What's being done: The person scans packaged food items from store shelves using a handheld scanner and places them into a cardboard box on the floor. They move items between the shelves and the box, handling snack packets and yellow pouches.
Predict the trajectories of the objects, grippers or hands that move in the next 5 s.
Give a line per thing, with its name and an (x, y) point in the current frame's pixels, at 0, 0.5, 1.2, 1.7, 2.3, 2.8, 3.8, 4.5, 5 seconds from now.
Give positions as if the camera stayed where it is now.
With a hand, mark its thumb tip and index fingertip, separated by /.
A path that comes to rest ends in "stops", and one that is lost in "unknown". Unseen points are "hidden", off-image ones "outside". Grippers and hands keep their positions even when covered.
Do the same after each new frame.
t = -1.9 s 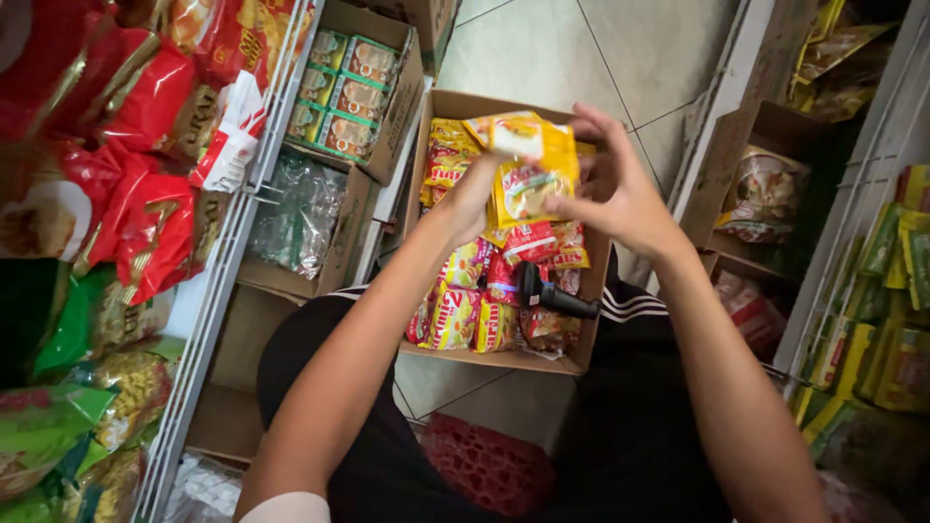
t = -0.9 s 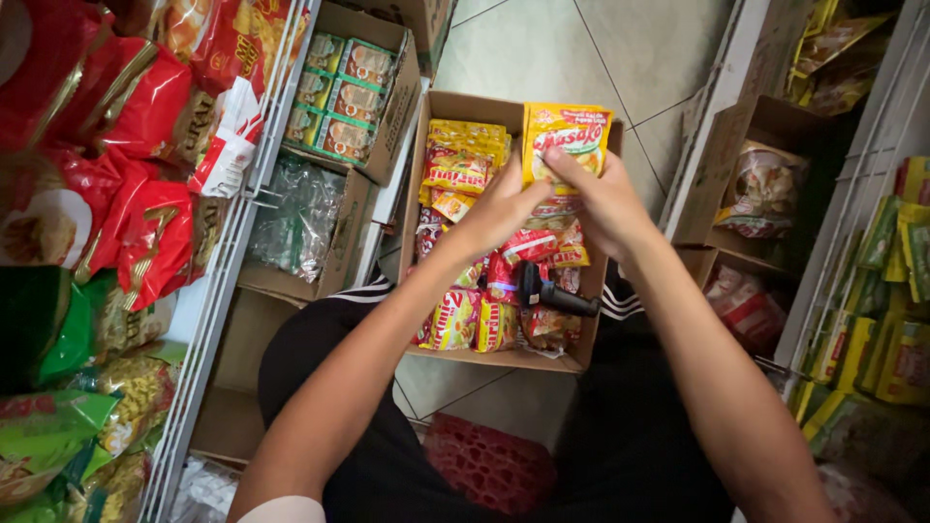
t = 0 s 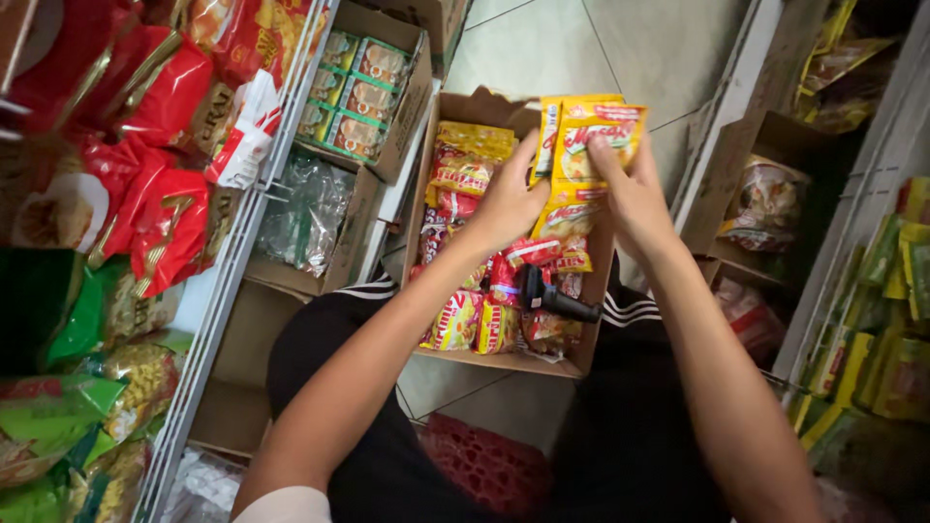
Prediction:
yellow Masako sachet strip: (584, 153) (584, 191) (582, 163) (672, 135) (596, 165) (544, 201) hidden hidden outside
left hand: (549, 179)/(555, 131) (532, 195)/(539, 150) (511, 145)/(495, 130) (527, 162)/(514, 147) (539, 161)/(564, 165) (552, 219)/(528, 179) outside unknown
right hand: (599, 143)/(600, 124) (618, 157)/(587, 146) (592, 134)/(582, 128) (711, 108)/(678, 81) (601, 147)/(599, 139) (549, 176)/(534, 167) unknown

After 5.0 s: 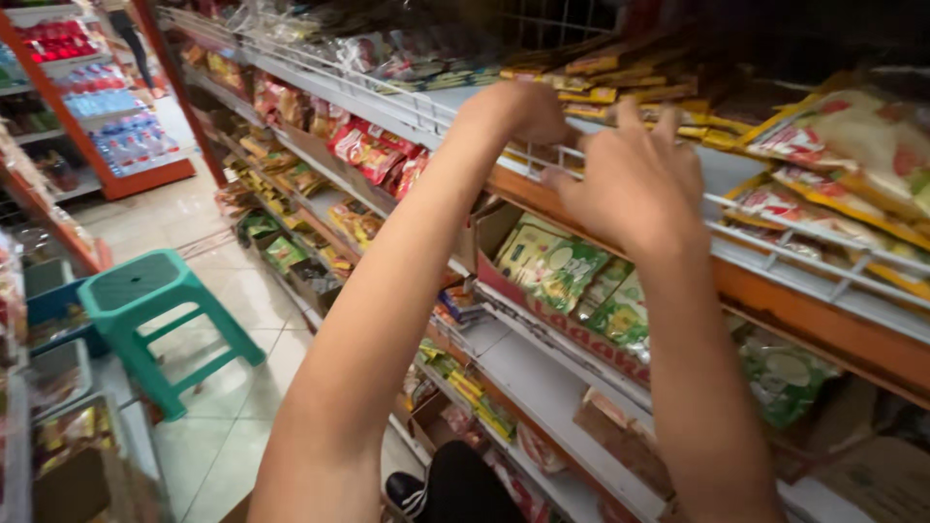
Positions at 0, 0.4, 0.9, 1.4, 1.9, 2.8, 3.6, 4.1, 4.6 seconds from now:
yellow Masako sachet strip: (578, 145) (617, 164) (683, 187) (696, 163) (670, 143) hidden hidden hidden hidden
black handheld barcode scanner: hidden hidden hidden hidden hidden hidden (364, 518) (342, 489) (293, 437)
left hand: (580, 148)/(549, 119) (612, 173)/(583, 168) (666, 184)/(639, 161) (664, 181)/(670, 141) (643, 130)/(637, 85) (362, 360)/(394, 345) (263, 521)/outside (266, 513)/(267, 513) (283, 487)/(284, 488)
right hand: (549, 186)/(583, 160) (543, 249)/(588, 194) (563, 277)/(594, 239) (565, 279)/(594, 243) (545, 275)/(571, 235) (439, 422)/(441, 381) outside/(362, 496) (358, 486)/(352, 472) (310, 449)/(308, 431)

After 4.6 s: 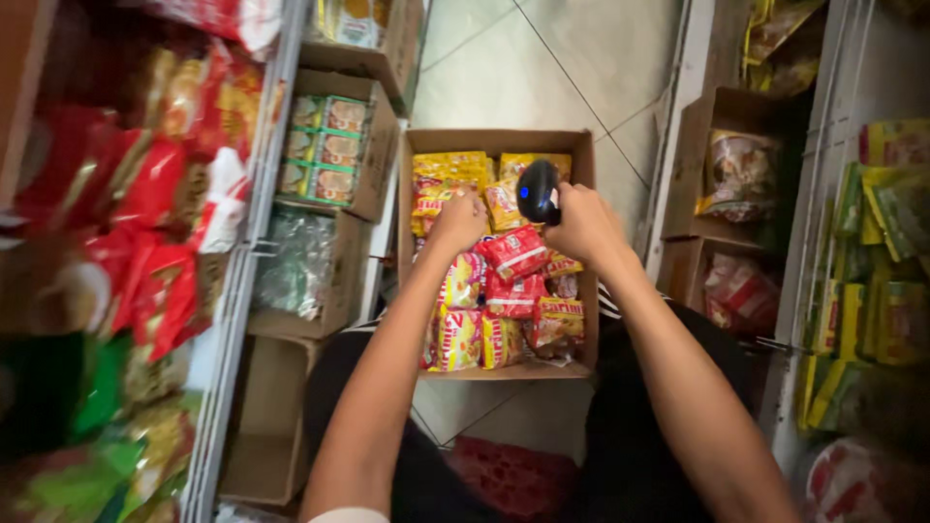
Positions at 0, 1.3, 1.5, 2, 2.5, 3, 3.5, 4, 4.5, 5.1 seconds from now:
black handheld barcode scanner: (541, 195) (533, 215) (534, 177) (514, 179) (540, 179) (548, 163) (549, 177) (585, 136) (526, 205) (534, 211)
yellow seasoning sachet strip: hidden (478, 153) (466, 154) (476, 198) (486, 206) (489, 199) (500, 214) (512, 209) (456, 171) (462, 176)
left hand: (478, 212)/(476, 211) (500, 167)/(460, 156) (470, 177)/(438, 193) (472, 212)/(472, 219) (506, 225)/(459, 182) (477, 178)/(447, 145) (492, 208)/(491, 196) (483, 193)/(468, 154) (464, 193)/(459, 137) (474, 210)/(472, 145)
right hand: (551, 230)/(560, 204) (550, 248)/(557, 220) (538, 212)/(544, 190) (493, 209)/(496, 205) (508, 196)/(517, 190) (515, 202)/(522, 178) (530, 171)/(528, 178) (534, 177)/(553, 156) (536, 236)/(535, 202) (548, 232)/(543, 204)

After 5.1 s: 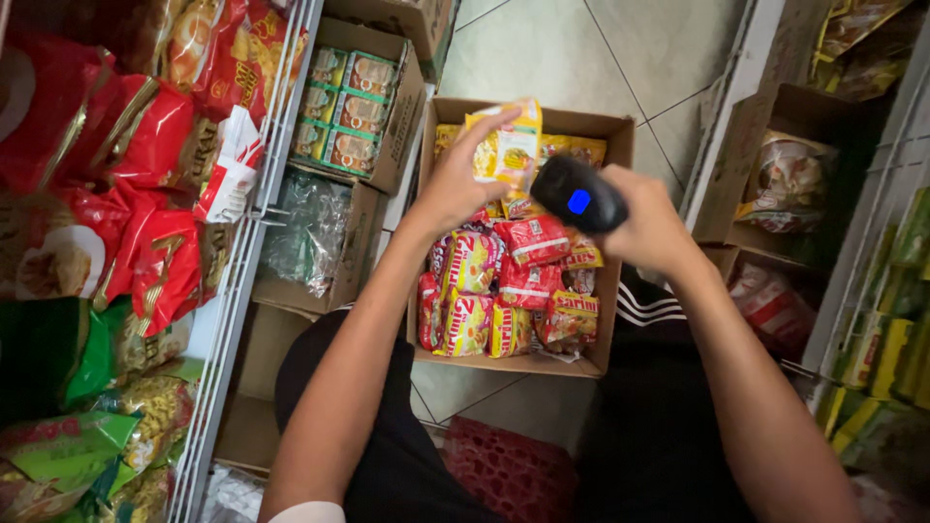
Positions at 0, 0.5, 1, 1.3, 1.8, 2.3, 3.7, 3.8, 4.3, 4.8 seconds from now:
black handheld barcode scanner: (580, 196) (630, 144) (601, 145) (584, 202) (624, 144) (627, 138) (614, 161) (606, 163) (586, 216) (640, 151)
yellow seasoning sachet strip: (504, 148) (541, 195) (529, 171) (519, 153) (530, 157) (550, 201) (535, 201) (534, 181) (525, 157) (555, 192)
left hand: (513, 189)/(521, 114) (530, 175)/(550, 140) (531, 185)/(540, 124) (511, 173)/(530, 110) (526, 182)/(540, 104) (540, 172)/(504, 125) (537, 179)/(499, 128) (536, 186)/(508, 114) (517, 173)/(504, 90) (554, 212)/(509, 109)
right hand: (593, 221)/(590, 190) (584, 163)/(594, 155) (572, 182)/(581, 158) (605, 233)/(597, 192) (597, 182)/(602, 161) (588, 169)/(598, 149) (577, 191)/(584, 177) (579, 199)/(587, 175) (604, 243)/(599, 201) (600, 161)/(603, 155)

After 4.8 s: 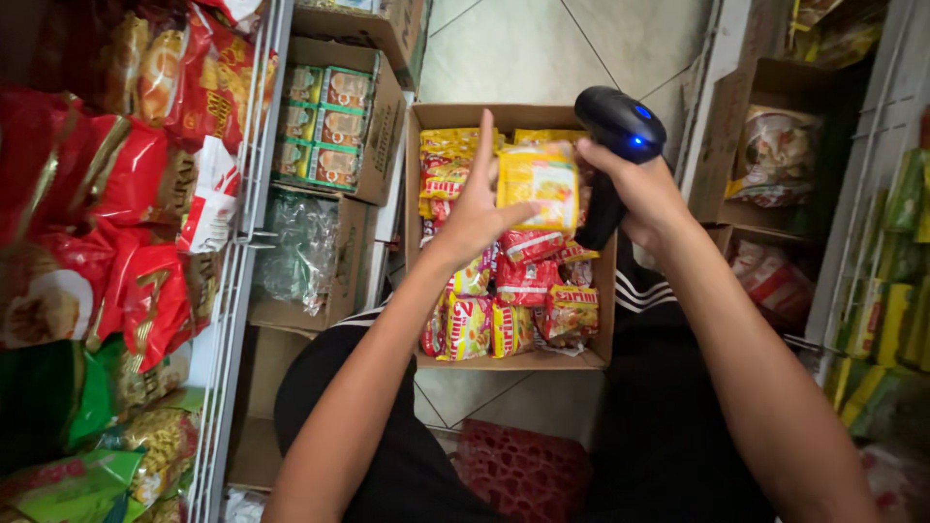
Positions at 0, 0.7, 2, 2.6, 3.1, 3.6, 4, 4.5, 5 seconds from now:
black handheld barcode scanner: (618, 138) (582, 178) (572, 208) (569, 208) (619, 141) (585, 156) (573, 188) (574, 189) (611, 141)
yellow seasoning sachet strip: (538, 189) (513, 168) (501, 149) (500, 144) (541, 178) (515, 180) (505, 146) (509, 150) (536, 213)
left hand: (538, 209)/(482, 112) (508, 179)/(475, 94) (501, 175)/(455, 86) (497, 176)/(453, 76) (533, 182)/(486, 93) (525, 183)/(498, 119) (502, 166)/(482, 90) (505, 175)/(480, 93) (527, 178)/(498, 132)
right hand: (578, 152)/(582, 146) (594, 205)/(592, 173) (599, 232)/(585, 189) (595, 229)/(587, 193) (593, 144)/(587, 140) (553, 191)/(557, 172) (601, 220)/(587, 177) (585, 210)/(583, 173) (571, 171)/(579, 153)

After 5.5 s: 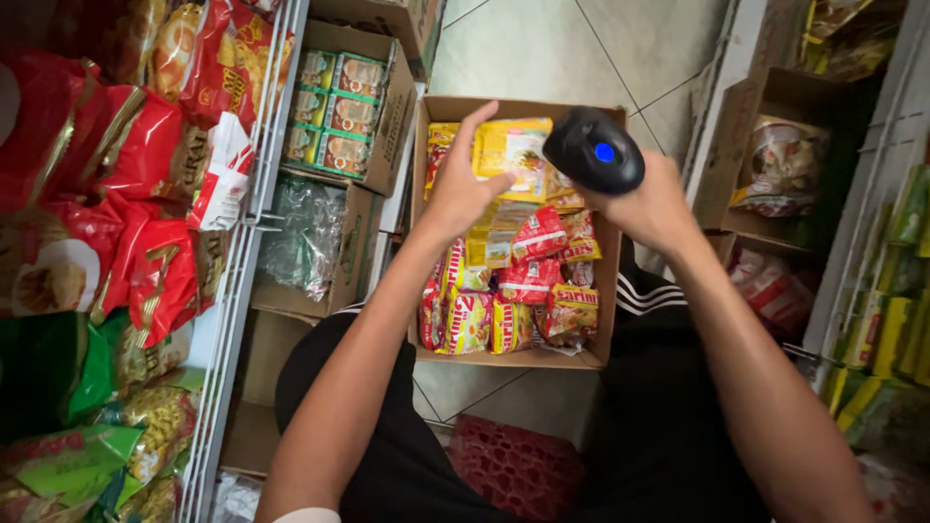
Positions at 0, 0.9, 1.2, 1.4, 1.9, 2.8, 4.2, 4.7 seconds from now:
black handheld barcode scanner: (594, 151) (619, 137) (598, 140) (576, 169) (579, 185) (591, 139) (552, 189) (566, 149)
yellow seasoning sachet strip: (513, 164) (535, 199) (527, 194) (508, 159) (509, 155) (505, 162) (483, 137) (484, 148)
left hand: (515, 180)/(496, 108) (529, 189)/(515, 125) (516, 172)/(485, 126) (502, 173)/(482, 106) (494, 160)/(482, 97) (493, 138)/(469, 95) (475, 128)/(464, 78) (482, 119)/(459, 78)
right hand: (580, 193)/(586, 168) (583, 150)/(585, 147) (568, 181)/(571, 156) (585, 203)/(580, 161) (602, 219)/(589, 174) (574, 182)/(582, 159) (574, 212)/(561, 165) (567, 184)/(571, 148)

